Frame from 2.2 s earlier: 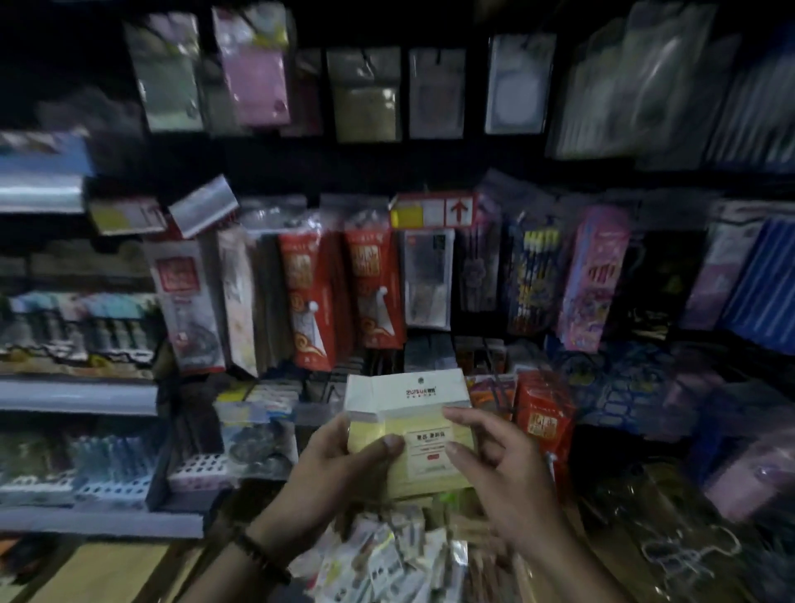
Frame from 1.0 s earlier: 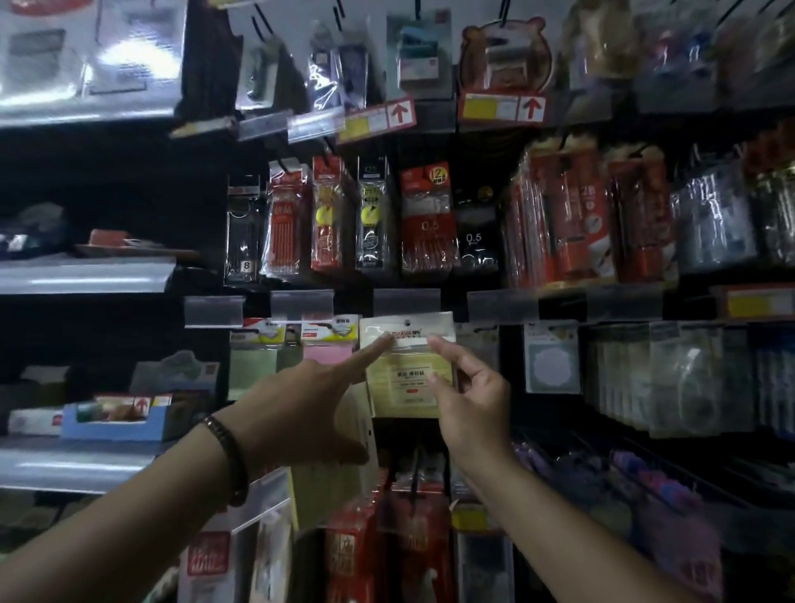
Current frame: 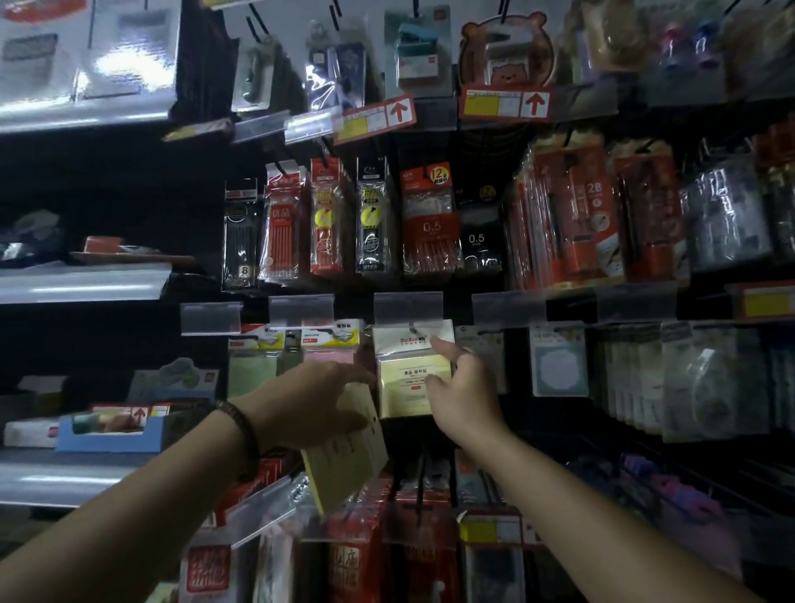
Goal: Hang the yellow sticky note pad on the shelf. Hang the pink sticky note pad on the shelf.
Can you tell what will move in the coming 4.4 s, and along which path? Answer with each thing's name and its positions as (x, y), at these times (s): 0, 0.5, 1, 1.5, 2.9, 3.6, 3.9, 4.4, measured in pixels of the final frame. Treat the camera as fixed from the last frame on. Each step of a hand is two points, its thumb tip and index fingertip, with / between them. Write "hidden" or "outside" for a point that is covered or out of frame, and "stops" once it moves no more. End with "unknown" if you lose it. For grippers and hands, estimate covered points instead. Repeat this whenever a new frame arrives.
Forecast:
yellow sticky note pad: (415, 369) (414, 346) hidden hidden hidden hidden hidden hidden
yellow sticky note pad: (344, 450) (377, 413) (408, 370) (410, 373) hidden hidden hidden hidden
left hand: (363, 417)/(378, 374) (358, 408)/(365, 379) (380, 384)/(383, 352) (380, 367)/(387, 333) outside outside outside outside
right hand: (428, 374)/(429, 333) (419, 392)/(424, 354) (440, 370)/(442, 343) (440, 364)/(440, 338) outside outside outside outside

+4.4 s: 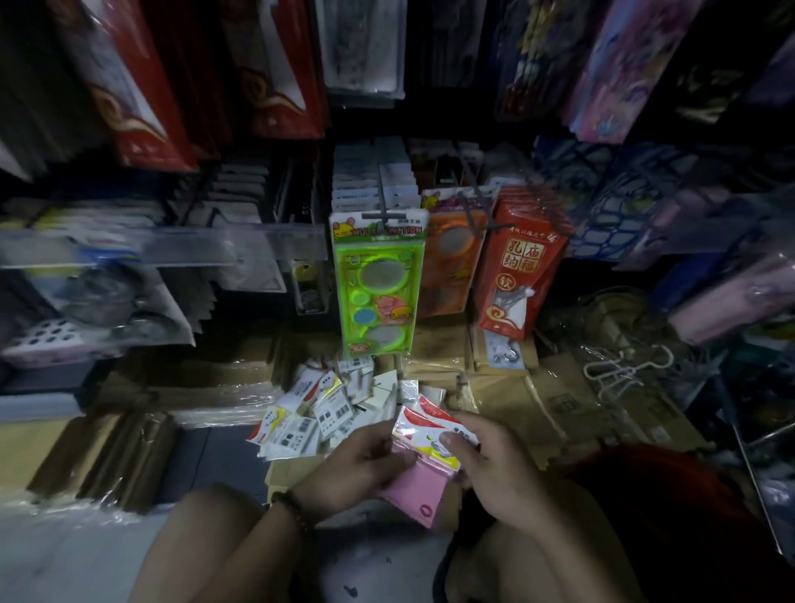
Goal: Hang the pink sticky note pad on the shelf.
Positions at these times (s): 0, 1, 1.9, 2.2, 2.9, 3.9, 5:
pink sticky note pad: (425, 466) (125, 165) hidden hidden hidden hidden hidden
left hand: (414, 456)/(420, 438) outside unknown
right hand: (442, 430)/(432, 427) (147, 185)/(42, 20) unknown

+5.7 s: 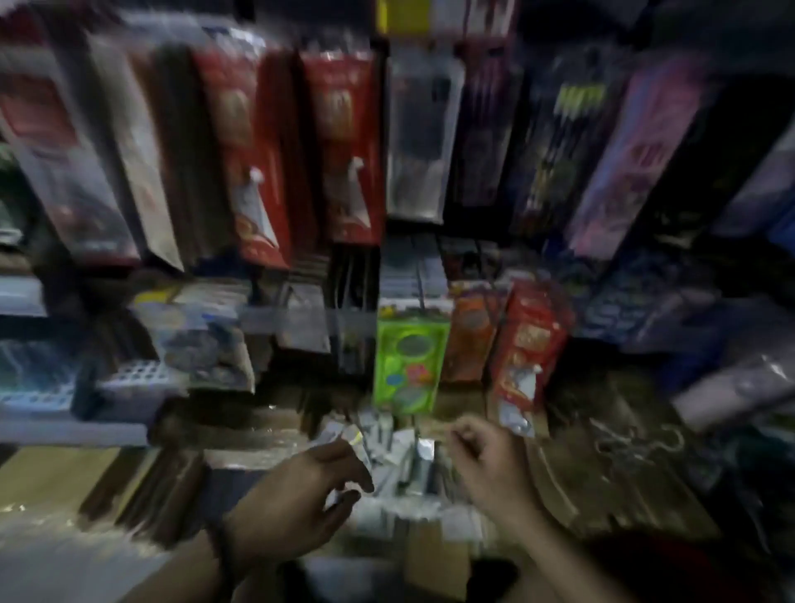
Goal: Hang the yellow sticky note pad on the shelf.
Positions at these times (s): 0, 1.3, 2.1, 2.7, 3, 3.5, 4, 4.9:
yellow sticky note pad: hidden (419, 451) (394, 456) (330, 299) outside outside outside outside
yellow sticky note pad: hidden hidden hidden (223, 292) outside outside outside outside
left hand: (357, 489)/(373, 487) (386, 501)/(391, 495) (401, 473)/(405, 468) (282, 309)/(274, 280) outside unknown
right hand: (448, 429)/(448, 445) (415, 464)/(416, 467) (402, 505)/(400, 464) (364, 299)/(361, 241) (190, 9)/outside outside outside outside

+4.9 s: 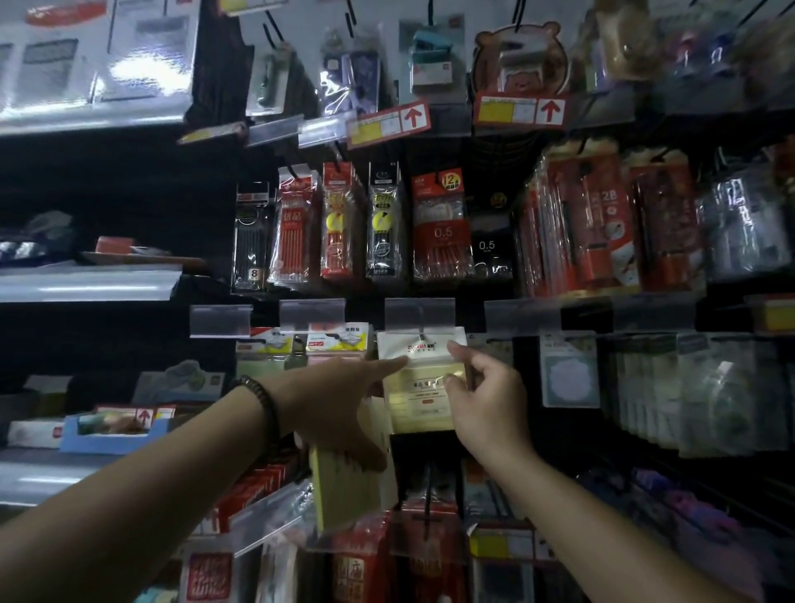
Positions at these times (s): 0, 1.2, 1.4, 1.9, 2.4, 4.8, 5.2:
yellow sticky note pad: (352, 470) (419, 395) (421, 385) (421, 374) (421, 380) hidden hidden
left hand: (380, 453)/(410, 350) (398, 398)/(398, 381) (395, 392)/(397, 363) (392, 372)/(403, 334) (398, 383)/(402, 333) unknown
right hand: (451, 375)/(452, 341) (448, 388)/(447, 369) (449, 378)/(447, 353) (451, 360)/(448, 335) (436, 380)/(443, 336) unknown

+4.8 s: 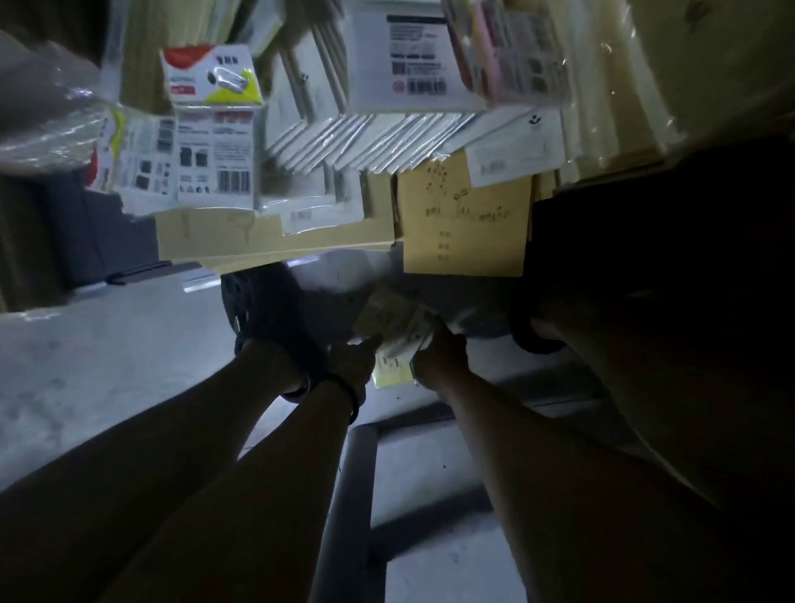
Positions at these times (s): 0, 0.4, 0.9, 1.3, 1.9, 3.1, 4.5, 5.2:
yellow sticky note pad: (400, 347) (407, 339) (420, 328) (417, 346) (265, 522) hidden hidden hidden
yellow sticky note pad: (383, 313) (381, 313) (381, 316) (382, 319) outside hidden hidden hidden
left hand: (381, 332)/(364, 337) (396, 324)/(377, 343) unknown
right hand: (416, 356)/(428, 315) (428, 342)/(429, 312) (425, 357)/(432, 326) (421, 328)/(449, 324) (389, 446)/(410, 487) unknown

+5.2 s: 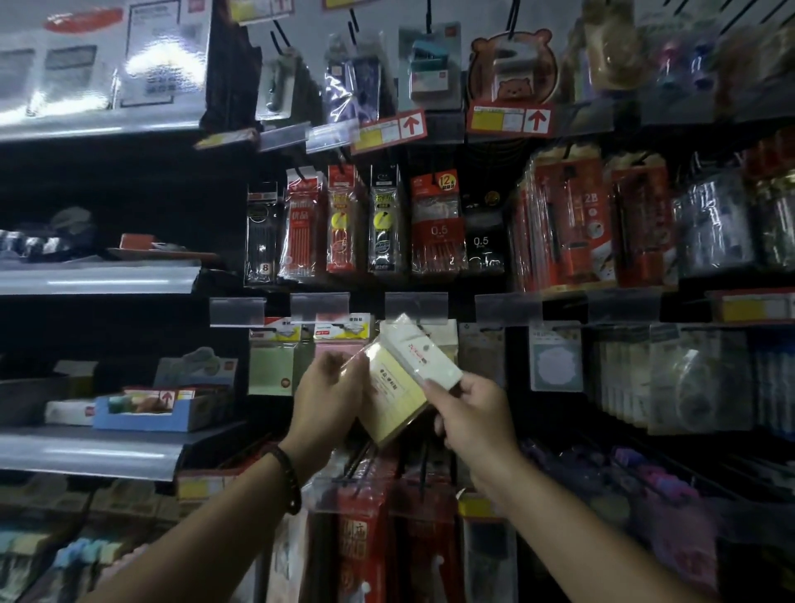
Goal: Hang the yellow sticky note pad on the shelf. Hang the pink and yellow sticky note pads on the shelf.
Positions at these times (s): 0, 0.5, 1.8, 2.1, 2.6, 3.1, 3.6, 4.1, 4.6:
yellow sticky note pad: (400, 379) (413, 361) (428, 416) hidden hidden hidden hidden hidden hidden
left hand: (361, 354)/(362, 365) (378, 337)/(384, 329) outside outside outside outside outside outside outside
right hand: (428, 380)/(424, 379) (446, 329)/(437, 352) outside outside outside outside outside outside outside

